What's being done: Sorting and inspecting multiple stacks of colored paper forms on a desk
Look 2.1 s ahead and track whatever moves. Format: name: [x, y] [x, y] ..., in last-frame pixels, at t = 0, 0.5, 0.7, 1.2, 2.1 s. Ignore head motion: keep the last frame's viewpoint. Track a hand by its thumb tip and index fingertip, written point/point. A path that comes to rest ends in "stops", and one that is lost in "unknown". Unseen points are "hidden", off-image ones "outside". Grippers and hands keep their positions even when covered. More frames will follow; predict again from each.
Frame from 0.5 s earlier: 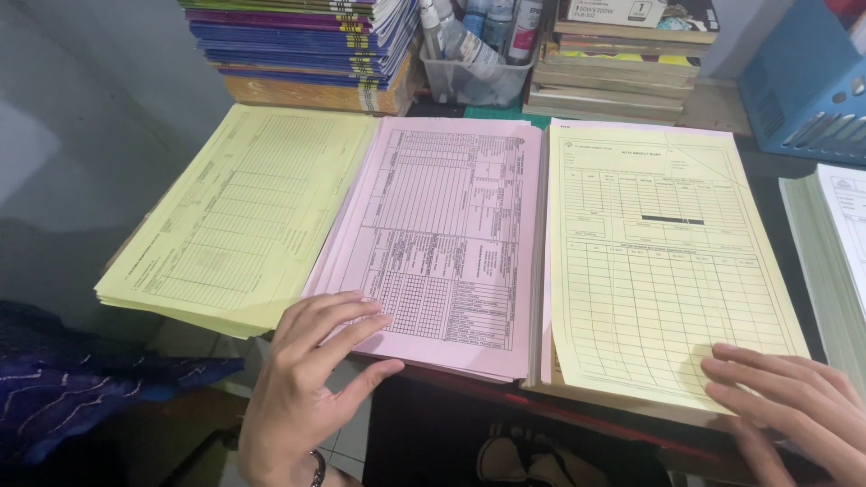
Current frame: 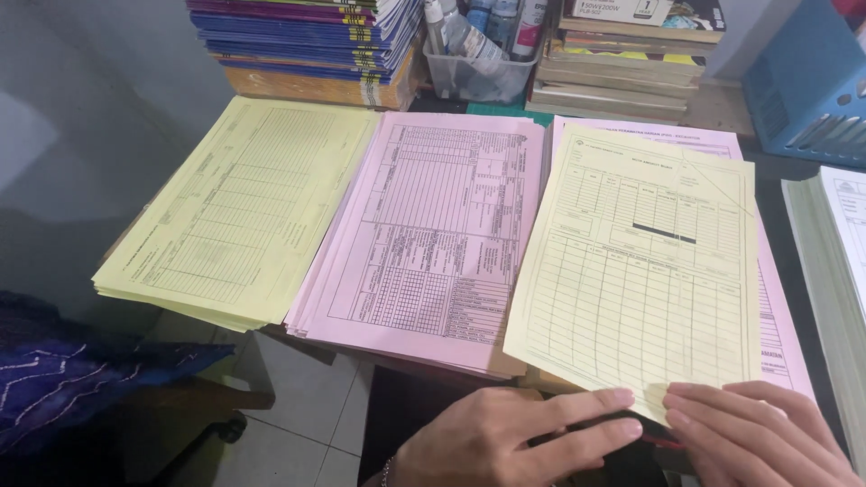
yellow form sheet with black bar: [644, 268] [612, 287] [576, 280] [312, 199] [260, 206]
left hand: [594, 452]/[627, 424] [539, 379]/[545, 370] [479, 340]/[477, 326] [240, 290]/[240, 289] [188, 284]/[192, 278]
right hand: [680, 436]/[665, 413] [616, 456]/[622, 426] [687, 427]/[701, 399] [713, 404]/[716, 379] [715, 401]/[715, 378]

